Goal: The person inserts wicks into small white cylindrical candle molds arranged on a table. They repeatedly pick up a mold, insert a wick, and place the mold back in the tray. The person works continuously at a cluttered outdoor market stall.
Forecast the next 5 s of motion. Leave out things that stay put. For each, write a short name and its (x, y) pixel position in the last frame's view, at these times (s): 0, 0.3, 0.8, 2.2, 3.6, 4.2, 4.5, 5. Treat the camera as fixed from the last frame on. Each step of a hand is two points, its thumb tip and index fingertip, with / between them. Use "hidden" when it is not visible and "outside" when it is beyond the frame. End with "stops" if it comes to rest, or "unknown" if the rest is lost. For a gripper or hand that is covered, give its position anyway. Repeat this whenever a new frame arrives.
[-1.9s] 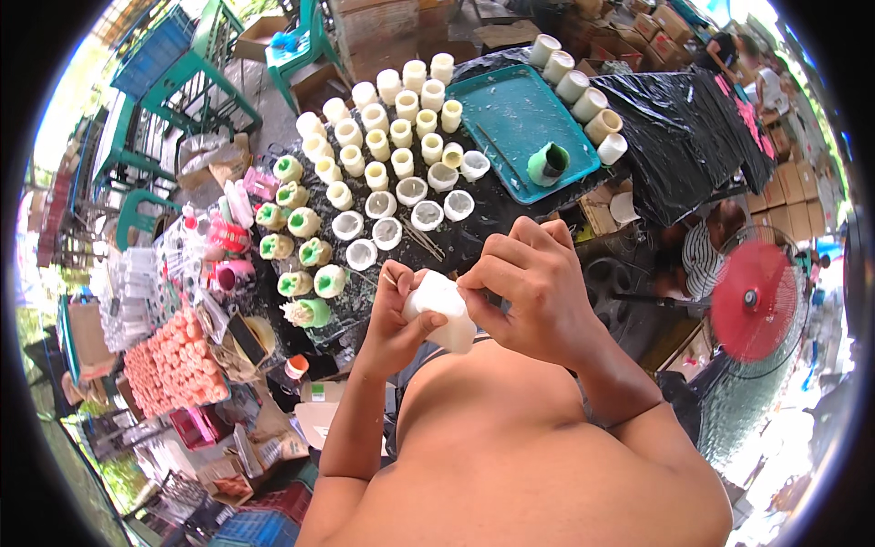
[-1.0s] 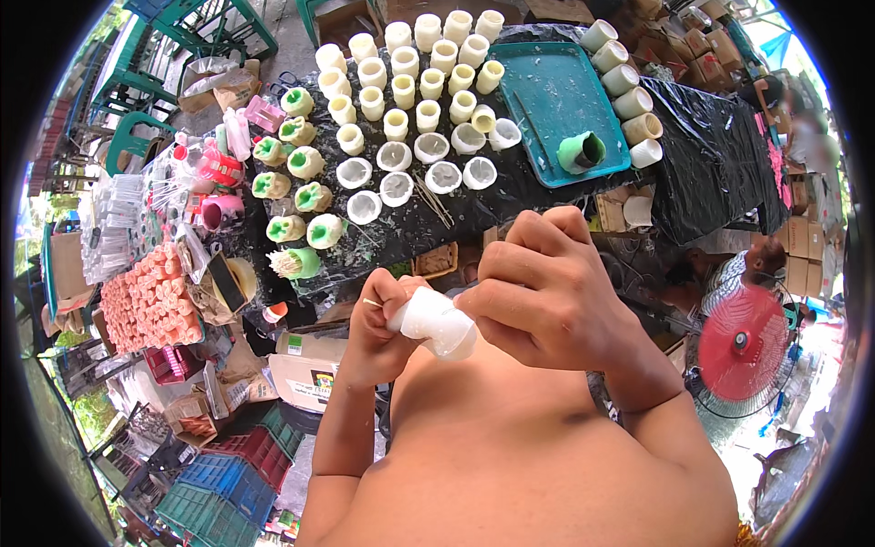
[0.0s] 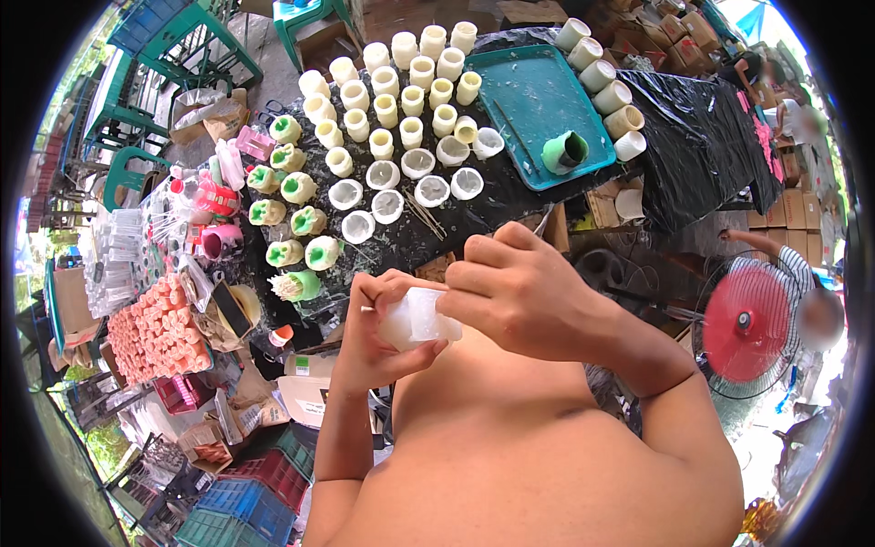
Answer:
white candle mold: (417, 319) (418, 315) (424, 314) (425, 311) (433, 268) (418, 291) (405, 313) (420, 282)
thin white wick: (368, 309) hidden hidden (369, 254) (372, 282) (374, 242) (404, 248) (462, 215)
left hand: (444, 341)/(394, 300) (442, 334)/(389, 306) (448, 334)/(395, 306) (454, 327)/(403, 299) (360, 230)/(365, 230) (452, 312)/(419, 260) (426, 343)/(425, 280) (444, 302)/(424, 237)
right hand: (471, 314)/(471, 310) (475, 312)/(477, 309) (476, 315)/(479, 312) (468, 309)/(461, 301) (452, 314)/(421, 232) (470, 281)/(415, 247) (425, 250)/(407, 241) (503, 177)/(497, 176)

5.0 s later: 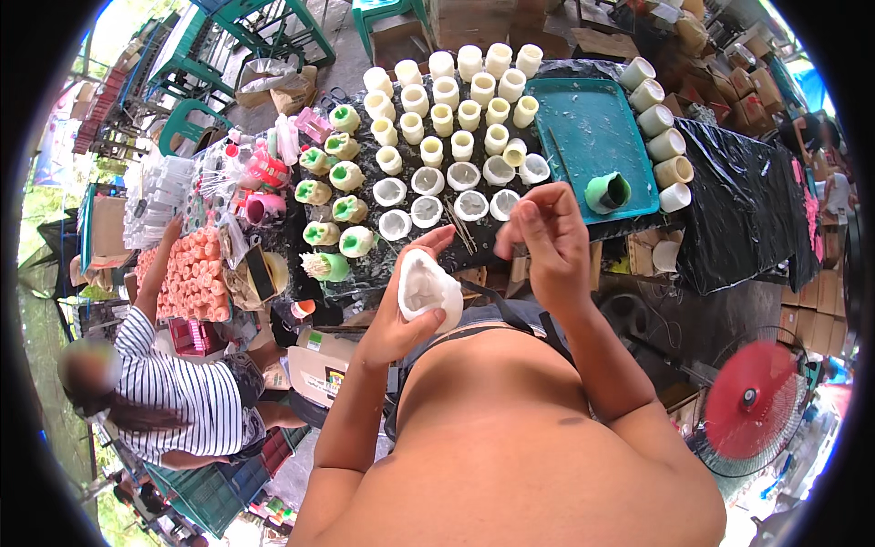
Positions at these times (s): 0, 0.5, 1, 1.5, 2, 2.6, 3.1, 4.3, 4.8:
white candle mold: (429, 290) (448, 281) (467, 309) (455, 288) (448, 285) (420, 287) (407, 292) (402, 290) (403, 284)
thin white wick: (481, 236) (534, 220) (528, 224) (524, 209) hidden hidden hidden hidden hidden
left hand: (446, 313)/(443, 249) (481, 304)/(455, 244) (503, 341)/(462, 255) (466, 283)/(453, 254) (453, 263)/(450, 254) (423, 265)/(423, 263) (409, 269)/(412, 265) (403, 267)/(406, 263) (402, 259)/(404, 260)
right hand: (522, 208)/(519, 206) (473, 287)/(473, 283) (496, 315)/(492, 311) (471, 283)/(469, 274) (442, 253)/(451, 242) (432, 261)/(435, 249) (419, 265)/(422, 254) (419, 265)/(420, 255) (417, 267)/(426, 259)

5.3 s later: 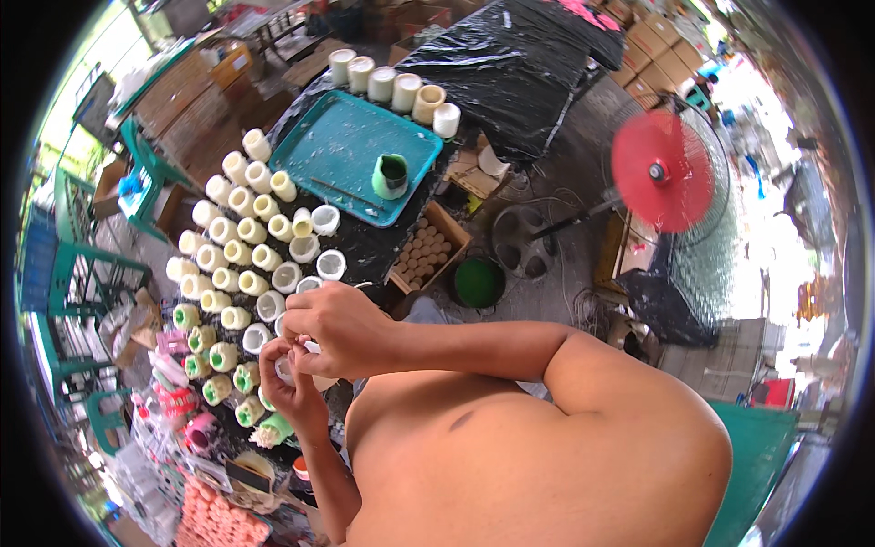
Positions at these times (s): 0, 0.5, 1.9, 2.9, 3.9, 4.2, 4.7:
white candle mold: (304, 368) (335, 319) (346, 329) (341, 299) (353, 325) (345, 328) (304, 320)
thin white wick: hidden hidden hidden (322, 274) (336, 292) (335, 276) hidden
left hand: (296, 349)/(293, 346) (351, 304)/(342, 296) (322, 301)/(329, 301) (321, 280)/(326, 280) (339, 305)/(338, 300) (312, 308)/(318, 303) (258, 338)/(265, 321)
right hand: (300, 353)/(303, 343) (363, 310)/(369, 307) (370, 265)/(368, 255) (329, 261)/(320, 255) (339, 282)/(332, 279) (328, 269)/(320, 254) (342, 310)/(329, 311)

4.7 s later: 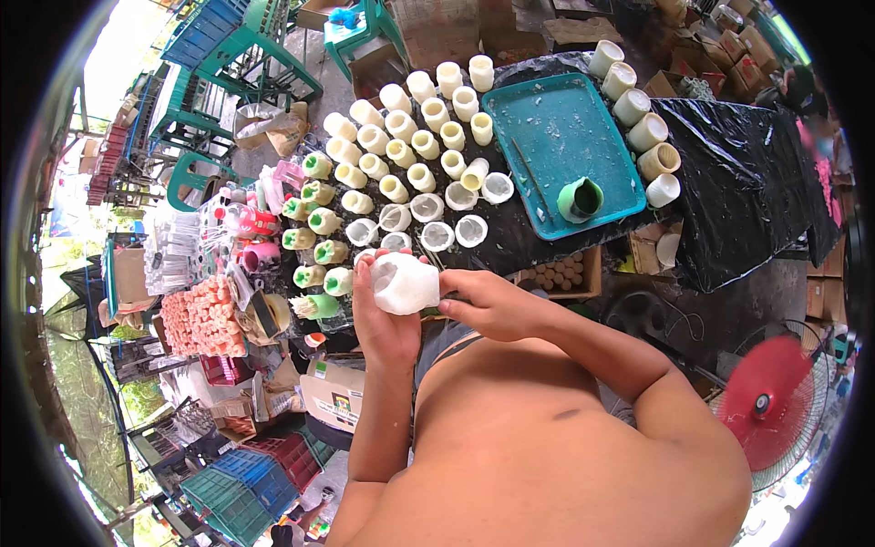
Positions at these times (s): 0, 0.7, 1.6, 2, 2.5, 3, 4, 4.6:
white candle mold: (405, 283) (348, 269) (328, 262) (284, 284) (324, 287) (334, 290) (333, 305) (275, 347)
thin white wick: hidden hidden hidden hidden hidden (357, 275) (298, 313) hidden
thin metal wicking needle: (448, 293) (389, 284) (395, 300) (443, 287) hidden hidden hidden hidden
left hand: (355, 266)/(372, 255) (348, 265)/(338, 245) (303, 256)/(311, 241) (259, 286)/(269, 264) (295, 286)/(311, 265) (303, 286)/(324, 268) (354, 298)/(302, 289) (299, 348)/(256, 328)
right hand: (442, 302)/(432, 288) (414, 295)/(401, 287) (452, 329)/(436, 318) (469, 317)/(466, 311) (368, 309)/(368, 294) (373, 309)/(373, 299) (375, 314)/(374, 310) (344, 335)/(342, 326)

